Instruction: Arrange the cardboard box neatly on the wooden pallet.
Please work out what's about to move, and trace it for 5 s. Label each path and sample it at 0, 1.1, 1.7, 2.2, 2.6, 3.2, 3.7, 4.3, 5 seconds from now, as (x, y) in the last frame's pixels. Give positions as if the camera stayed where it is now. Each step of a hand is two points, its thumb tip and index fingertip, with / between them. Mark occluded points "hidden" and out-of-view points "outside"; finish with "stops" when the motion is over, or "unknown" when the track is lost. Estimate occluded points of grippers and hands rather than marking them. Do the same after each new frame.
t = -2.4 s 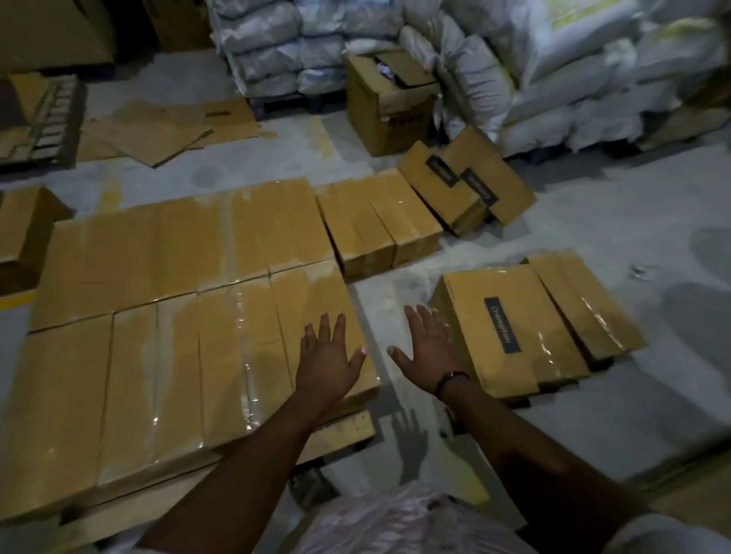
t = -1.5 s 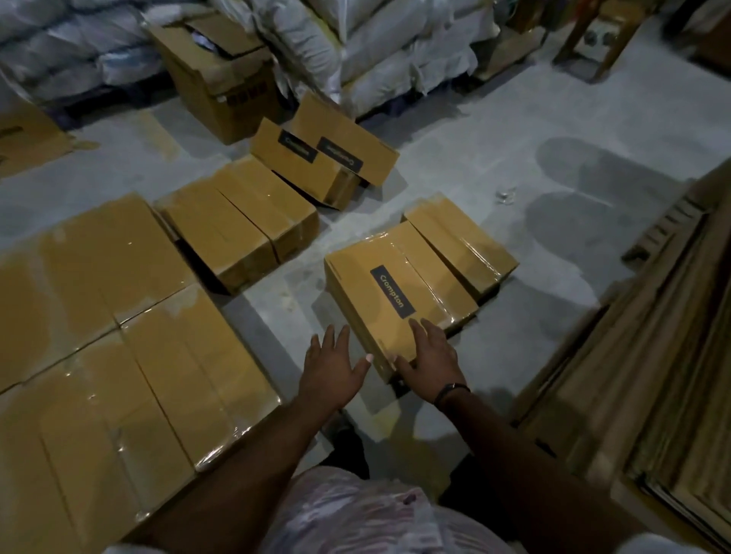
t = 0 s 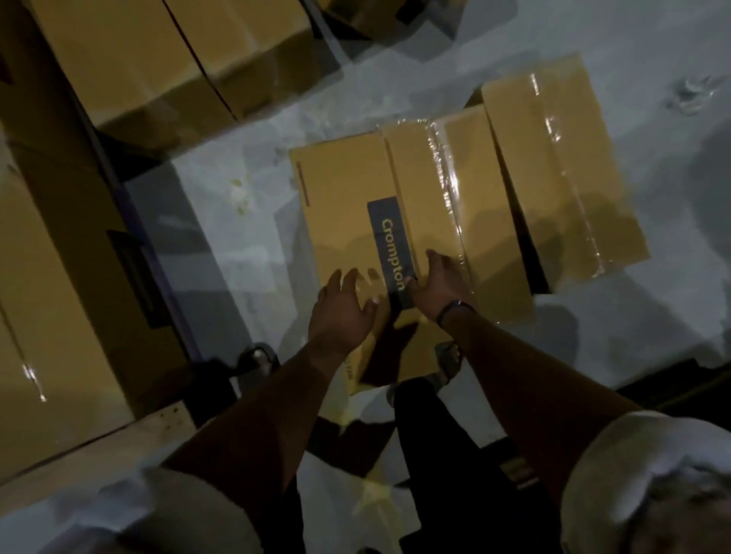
taped brown Crompton cardboard box: (360, 257) (288, 277) (254, 287) (50, 316) outside outside outside outside outside
left hand: (374, 295)/(352, 268) (257, 323)/(229, 282) (240, 308)/(179, 278) (38, 337)/outside outside outside outside outside outside
right hand: (407, 278)/(430, 251) (325, 286)/(352, 255) (275, 298)/(303, 251) (72, 347)/(117, 282) outside outside outside outside outside

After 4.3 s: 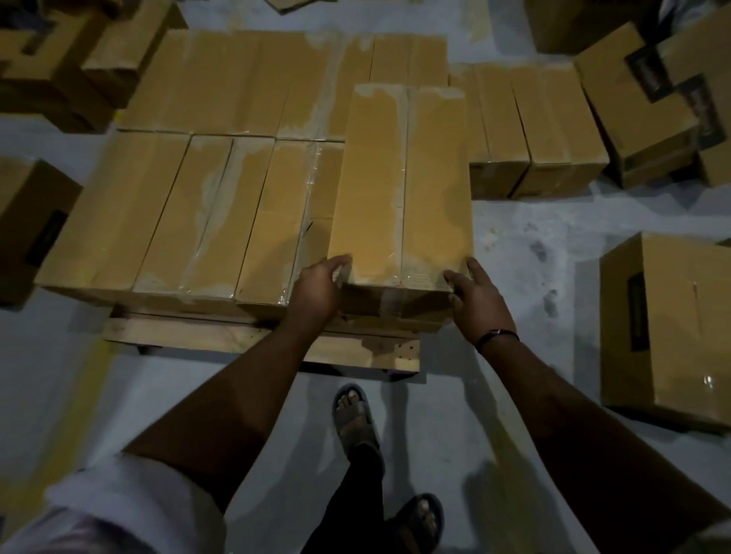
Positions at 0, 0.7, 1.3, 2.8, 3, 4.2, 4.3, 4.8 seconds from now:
taped brown Crompton cardboard box: (404, 191) (408, 184) (407, 184) (385, 202) (383, 202) (392, 202) (391, 207) (405, 207)
left hand: (333, 283)/(347, 254) (343, 275)/(353, 248) (340, 278)/(351, 251) (449, 80)/(446, 71) (452, 80)/(446, 76) (444, 100)/(436, 87) (435, 110)/(427, 95) (405, 181)/(397, 163)
right hand: (456, 297)/(447, 276) (462, 286)/(452, 265) (457, 288)/(449, 266) (475, 125)/(472, 134) (468, 127)/(466, 136) (457, 86)/(453, 81) (447, 99)/(446, 93) (416, 170)/(421, 155)

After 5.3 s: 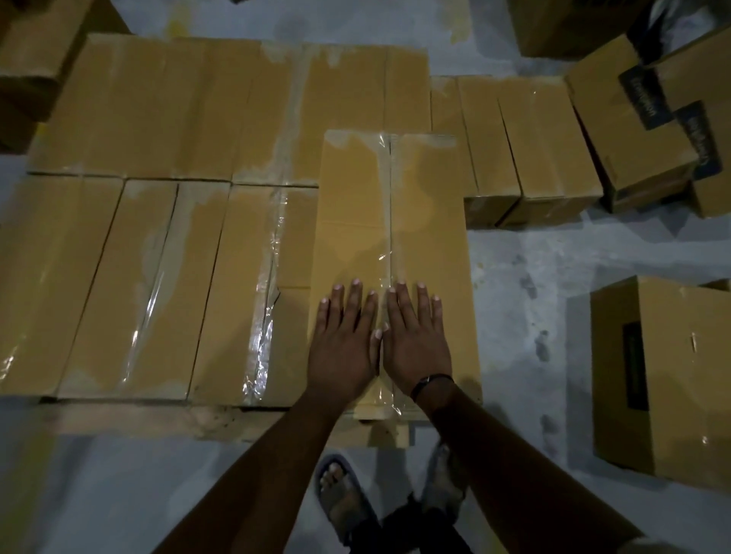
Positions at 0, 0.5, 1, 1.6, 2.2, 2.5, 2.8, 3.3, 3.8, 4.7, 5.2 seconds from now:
taped brown cardboard box: (668, 377) (668, 377) (668, 377) (668, 377) (668, 377) (668, 377) (668, 377) (655, 367) (680, 370) outside outside
left hand: (374, 329)/(367, 293) (440, 335)/(423, 298) outside/(665, 375) outside outside outside outside (699, 371)/(670, 349) outside/(696, 339) outside unknown
right hand: (387, 323)/(393, 292) (474, 326)/(477, 282) outside outside outside outside outside (729, 380)/outside outside outside unknown

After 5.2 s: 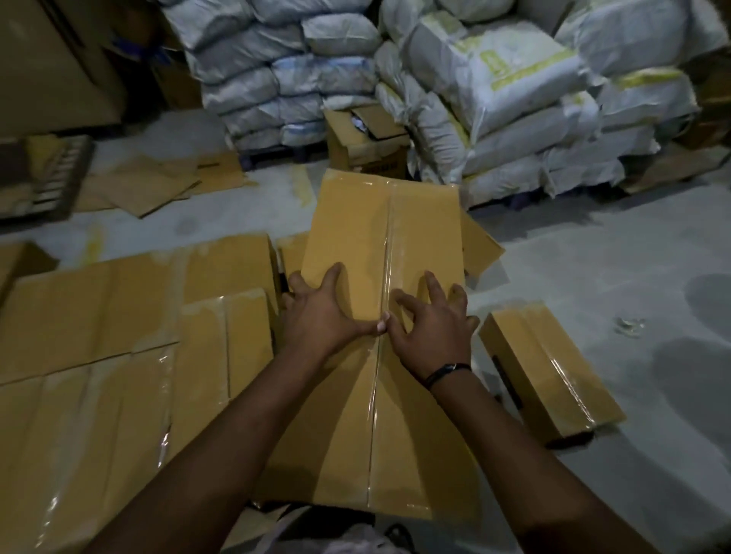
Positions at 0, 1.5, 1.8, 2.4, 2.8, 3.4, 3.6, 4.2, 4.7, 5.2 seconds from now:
taped brown cardboard box: (379, 337) outside outside (44, 441) (94, 420) (121, 415) (118, 414) (105, 413) (99, 424) (106, 417)
left hand: (388, 322)/(336, 263) outside outside outside (46, 422)/(12, 387) (80, 428)/(60, 394) (70, 453)/(55, 411) (24, 551)/(29, 498) (36, 535)/(25, 497) (49, 535)/(47, 494)
right hand: (388, 315)/(396, 294) outside outside (21, 430)/(50, 403) (78, 411)/(100, 388) (111, 420)/(127, 393) (97, 448)/(114, 417) (98, 537)/(126, 472) (120, 528)/(134, 475) (132, 512)/(141, 473)

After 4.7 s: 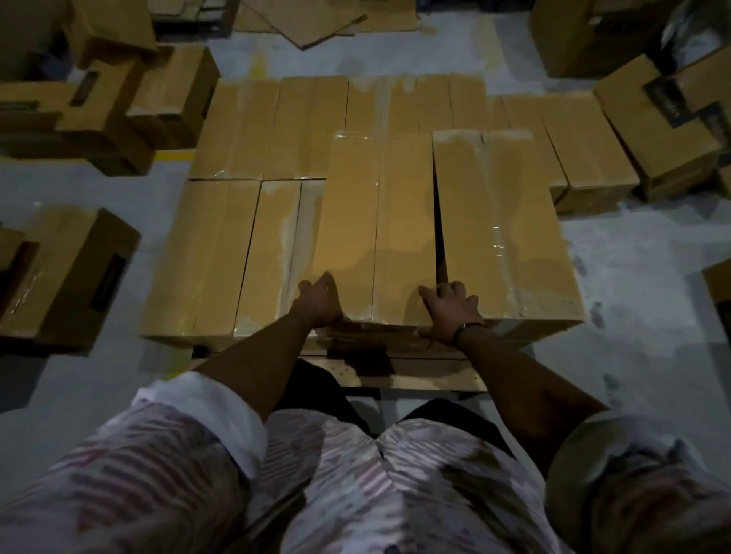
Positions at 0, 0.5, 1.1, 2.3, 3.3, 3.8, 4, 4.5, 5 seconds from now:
taped brown cardboard box: (376, 228) (383, 226) (383, 217) (388, 210) (378, 211) (374, 211) (373, 210) (372, 209) (375, 218)
left hand: (346, 312)/(323, 275) (353, 316)/(339, 280) (344, 313)/(336, 270) (370, 205)/(347, 182) (345, 236)/(324, 215) (326, 220)/(327, 212) (329, 217)/(331, 209) (340, 241)/(332, 221) (342, 301)/(344, 272)
right hand: (418, 333)/(423, 289) (424, 322)/(427, 289) (427, 307)/(432, 284) (411, 205)/(435, 181) (374, 222)/(396, 202) (334, 222)/(346, 200) (335, 221)/(345, 200) (357, 237)/(365, 214) (380, 295)/(390, 267)

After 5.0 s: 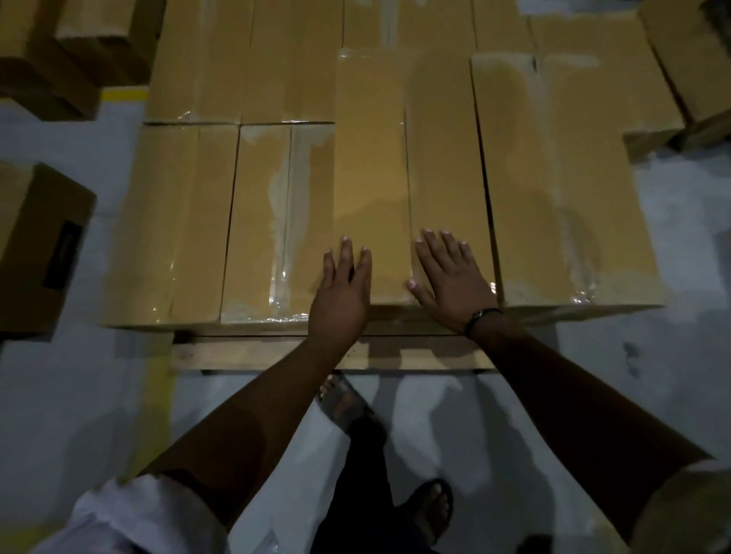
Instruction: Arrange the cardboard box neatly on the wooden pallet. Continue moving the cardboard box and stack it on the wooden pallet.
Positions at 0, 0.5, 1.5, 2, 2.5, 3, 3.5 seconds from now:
taped brown cardboard box: (409, 177) (416, 195) (420, 205) (422, 205) (422, 204) (442, 210) (398, 230)
left hand: (360, 287)/(362, 249) (365, 296)/(368, 260) (365, 307)/(369, 267) (365, 306)/(369, 266) (364, 308)/(369, 266) (366, 337)/(359, 283) (130, 383)/(116, 302)
right hand: (412, 280)/(421, 241) (473, 311)/(481, 269) (474, 321)/(479, 313) (477, 324)/(487, 307) (454, 322)/(484, 291) (428, 329)/(452, 284) (125, 367)/(164, 283)

